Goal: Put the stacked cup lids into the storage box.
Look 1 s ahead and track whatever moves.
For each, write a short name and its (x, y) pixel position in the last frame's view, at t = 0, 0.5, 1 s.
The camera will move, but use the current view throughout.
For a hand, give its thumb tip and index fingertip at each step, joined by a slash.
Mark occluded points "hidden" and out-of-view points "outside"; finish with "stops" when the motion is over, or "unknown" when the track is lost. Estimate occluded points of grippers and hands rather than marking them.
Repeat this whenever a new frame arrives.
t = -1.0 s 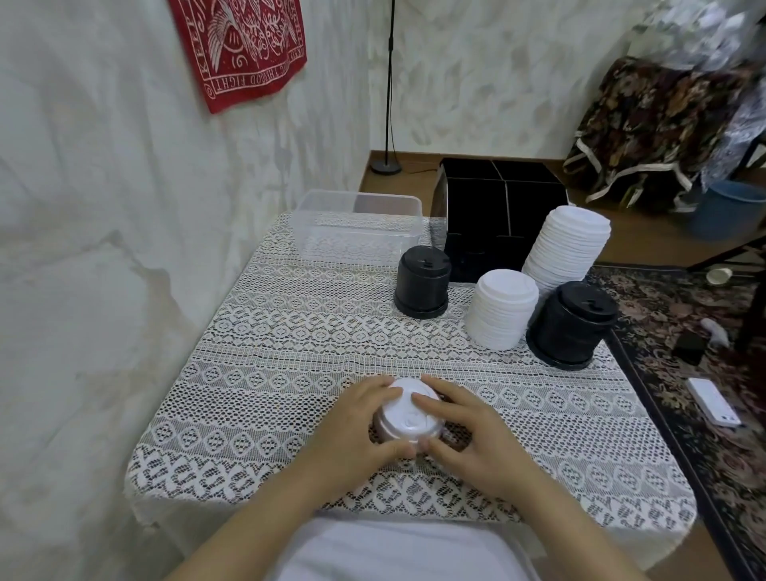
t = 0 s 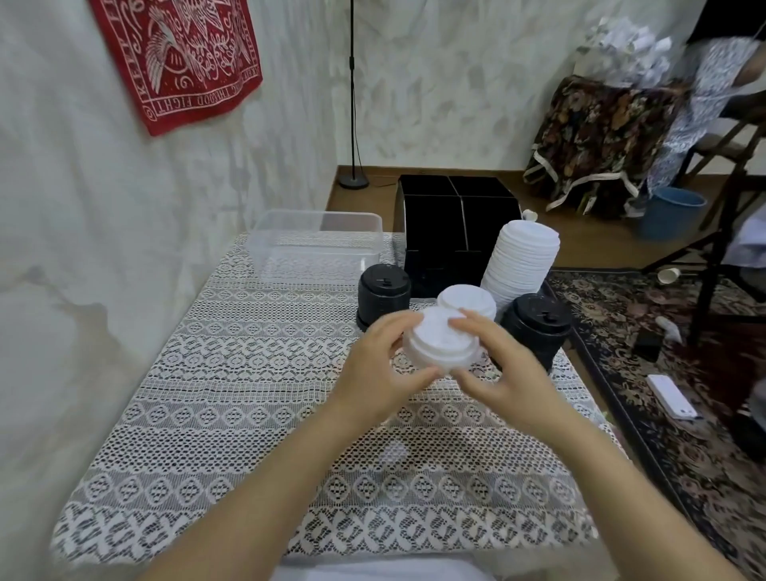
small stack of white cup lids: (442, 339) (464, 287) (467, 297)
left hand: (442, 373)/(422, 311) (473, 308)/(450, 265) (470, 318)/(456, 278)
right hand: (448, 374)/(445, 320) (478, 307)/(474, 270) (482, 319)/(475, 283)

